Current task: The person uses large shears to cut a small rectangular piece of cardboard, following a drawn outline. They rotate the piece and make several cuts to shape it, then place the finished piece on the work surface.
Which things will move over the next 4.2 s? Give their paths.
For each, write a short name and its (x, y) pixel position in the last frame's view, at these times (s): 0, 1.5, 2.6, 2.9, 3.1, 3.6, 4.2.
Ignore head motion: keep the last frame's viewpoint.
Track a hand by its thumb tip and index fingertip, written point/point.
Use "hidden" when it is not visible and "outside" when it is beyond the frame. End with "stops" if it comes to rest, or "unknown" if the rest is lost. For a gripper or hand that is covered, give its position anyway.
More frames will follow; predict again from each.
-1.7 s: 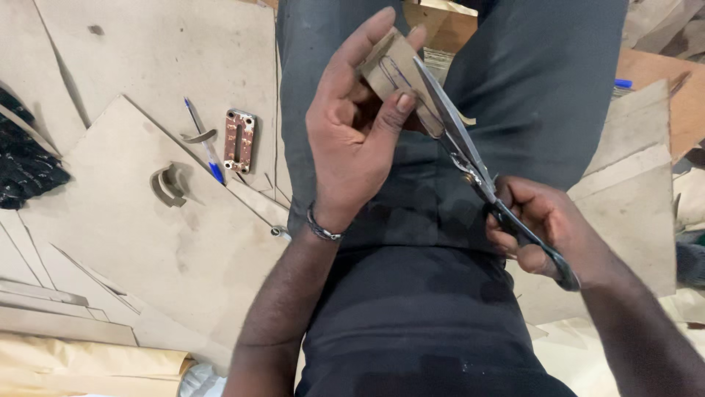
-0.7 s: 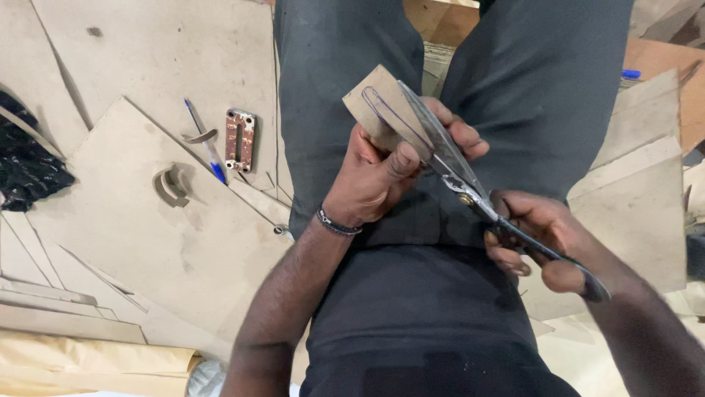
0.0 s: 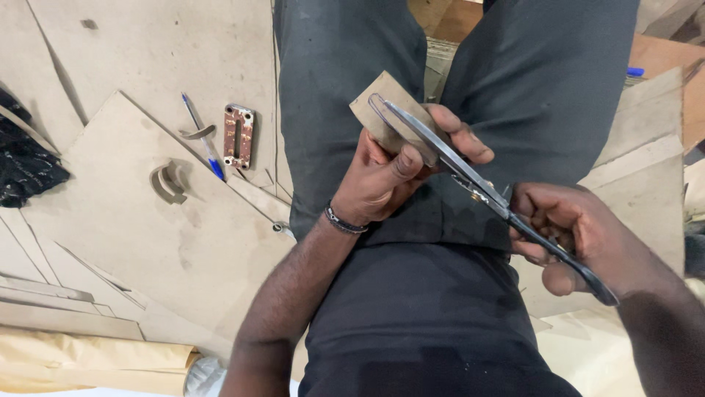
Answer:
large metal shears with black handles: (486, 192) (482, 197) (486, 196) (487, 191) (480, 175) (472, 181) (471, 178)
small marked cardboard piece: (391, 117) (394, 116) (402, 123) (410, 104) (417, 82) (418, 87) (418, 87)
left hand: (412, 157)/(447, 129) (421, 167)/(451, 135) (416, 172)/(450, 129) (417, 128)/(431, 90) (417, 116)/(406, 110) (428, 130)/(410, 128) (406, 104)/(402, 89)
right hand: (536, 279)/(532, 237) (517, 282)/(515, 242) (514, 284)/(531, 247) (506, 274)/(518, 233) (502, 270)/(507, 224) (485, 266)/(489, 224) (497, 273)/(482, 222)

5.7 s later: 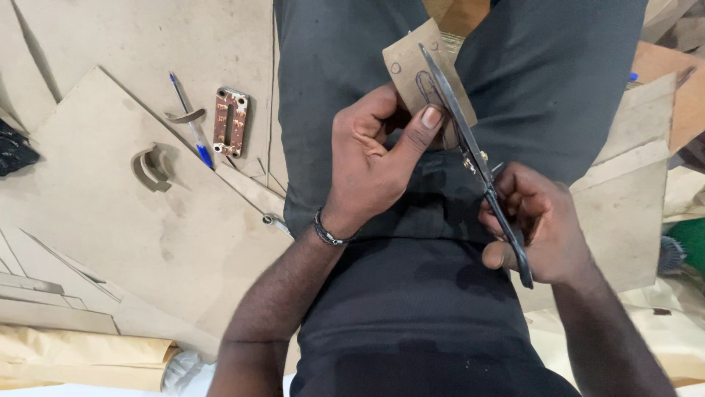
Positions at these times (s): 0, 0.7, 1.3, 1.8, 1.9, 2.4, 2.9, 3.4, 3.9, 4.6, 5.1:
small marked cardboard piece: (428, 83) (428, 74) (429, 83) (432, 86) (432, 86) (433, 87) (431, 91) (436, 94) (441, 93) (442, 91) (448, 97)
left hand: (436, 113)/(438, 111) (426, 93)/(428, 92) (430, 96)/(425, 110) (431, 102)/(424, 118) (432, 102)/(426, 118) (435, 105)/(429, 115) (436, 111)/(432, 116) (442, 115)/(442, 117) (448, 121)/(444, 123) (441, 109)/(438, 104) (444, 113)/(435, 124)
right hand: (489, 265)/(500, 211) (487, 257)/(507, 214) (492, 260)/(504, 207) (487, 255)/(505, 210) (489, 257)/(505, 211) (488, 251)/(498, 205) (485, 255)/(501, 212) (503, 259)/(502, 206) (501, 256)/(504, 211) (497, 252)/(497, 204) (502, 259)/(516, 208)

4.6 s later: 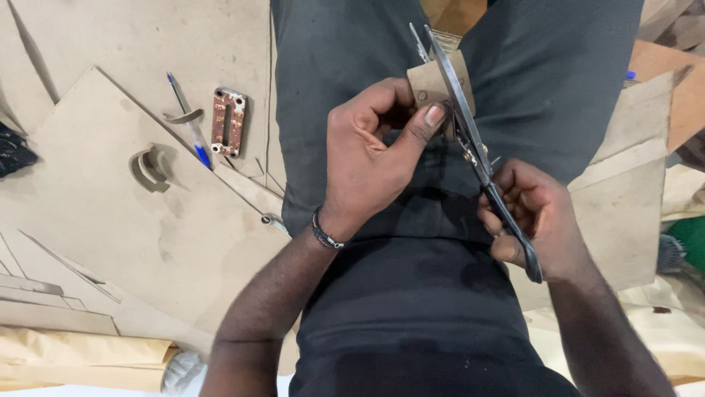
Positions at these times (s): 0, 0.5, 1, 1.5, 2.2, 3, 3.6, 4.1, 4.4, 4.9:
large metal shears with black handles: (478, 157) (487, 159) (480, 160) (450, 176) (437, 178) (458, 191) (455, 179) (464, 176) (482, 179) (481, 168)
small marked cardboard piece: (439, 90) (445, 96) (442, 96) (419, 124) (419, 118) (437, 137) (436, 121) (444, 123) (453, 124) (460, 108)
left hand: (438, 108)/(435, 104) (441, 112)/(432, 123) (436, 115)/(417, 122) (388, 149)/(447, 95) (389, 115)/(438, 140) (405, 133)/(440, 158) (423, 140)/(404, 135) (433, 147)/(414, 138) (439, 154)/(416, 152) (442, 130)/(419, 127)
right hand: (495, 251)/(495, 203) (500, 258)/(514, 207) (550, 232)/(493, 209) (538, 233)/(469, 225) (518, 222)/(443, 225) (544, 258)/(476, 240) (508, 246)/(474, 231) (547, 247)/(485, 229) (558, 265)/(523, 230) (557, 253)/(516, 222)

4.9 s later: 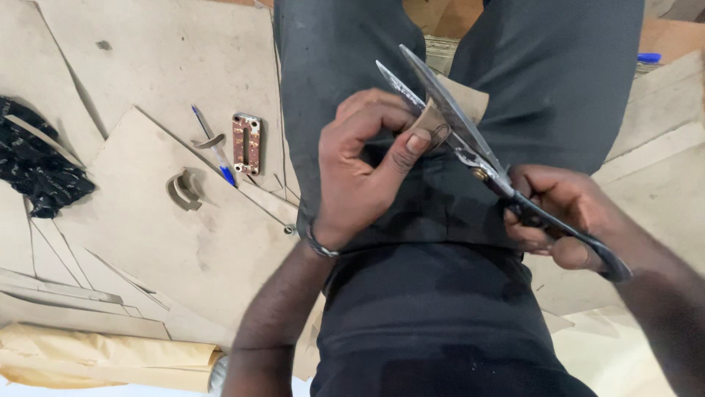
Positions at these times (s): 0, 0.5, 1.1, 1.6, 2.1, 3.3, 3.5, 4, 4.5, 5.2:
large metal shears with black handles: (487, 170) (490, 175) (502, 176) (480, 143) (462, 159) (473, 150) (479, 150) (454, 149) (450, 111) (434, 141)
small marked cardboard piece: (449, 115) (448, 124) (455, 129) (455, 70) (438, 82) (424, 87) (426, 88) (424, 75) (419, 21) (394, 47)
left hand: (432, 139)/(413, 136) (430, 151)/(409, 149) (435, 156)/(409, 150) (423, 113)/(437, 116) (406, 107)/(413, 99) (395, 110)/(397, 131) (395, 113)/(400, 133) (402, 96)/(401, 100) (408, 44)/(399, 19) (398, 95)/(384, 87)
right hand: (568, 255)/(531, 223) (571, 263)/(533, 221) (564, 278)/(570, 214) (491, 245)/(486, 201) (489, 265)/(474, 207) (517, 264)/(521, 199) (519, 260)/(532, 198) (465, 233)/(469, 205) (492, 161)/(438, 154) (496, 232)/(428, 192)

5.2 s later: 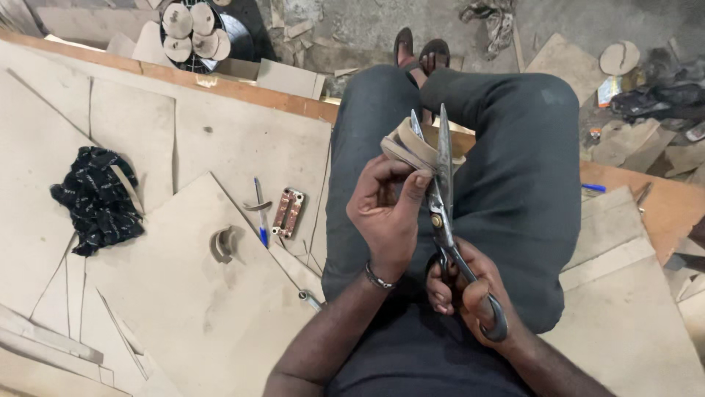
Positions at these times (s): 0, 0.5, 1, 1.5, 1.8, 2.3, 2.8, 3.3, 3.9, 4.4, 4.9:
large metal shears with black handles: (442, 218) (446, 218) (459, 223) (460, 223) (474, 220) (458, 227) (467, 227) (482, 225) (481, 232) (481, 229) (480, 235)
small marked cardboard piece: (419, 150) (434, 153) (442, 156) (430, 162) (431, 163) (421, 150) (422, 148) (432, 155) (435, 164) (435, 164) (436, 173)
left hand: (419, 179)/(409, 174) (424, 177)/(426, 170) (439, 185)/(437, 187) (429, 180)/(424, 181) (432, 189)/(428, 189) (430, 184)/(422, 179) (429, 181)/(423, 186) (433, 191)/(428, 189) (436, 193)/(428, 199) (437, 198)/(426, 202) (435, 202)/(426, 207)
right hand: (491, 287)/(435, 264) (475, 291)/(440, 265) (469, 301)/(447, 263) (483, 300)/(472, 269) (492, 301)/(514, 269) (475, 303)/(462, 278) (497, 298)/(486, 272) (519, 297)/(527, 271) (503, 304)/(517, 274) (522, 306)/(518, 275) (510, 308)/(521, 280)

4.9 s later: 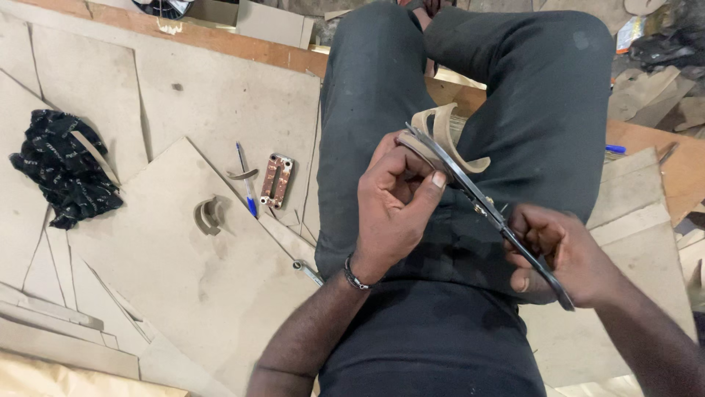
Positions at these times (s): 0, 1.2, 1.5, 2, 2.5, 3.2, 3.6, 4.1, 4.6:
large metal shears with black handles: (485, 205) (532, 181) (576, 113) (564, 127) (571, 88) (577, 116) (530, 153) (502, 197) (502, 214)
small marked cardboard piece: (442, 140) (430, 134) (447, 157) (476, 170) (451, 162) (460, 152) (420, 125) (414, 115) (400, 111)
left hand: (439, 174)/(429, 180) (416, 167)/(406, 174) (427, 183)/(416, 187) (458, 169)/(432, 100) (452, 172)/(444, 110) (439, 167)/(441, 160) (414, 145)/(415, 133) (417, 140)/(416, 132) (393, 132)/(395, 130)
right hand: (514, 284)/(525, 252) (509, 267)/(519, 229) (494, 186)/(533, 158) (491, 197)/(528, 172) (496, 169)/(527, 145) (480, 175)/(507, 164) (502, 225)/(503, 204) (511, 282)/(499, 242) (542, 296)/(522, 255)

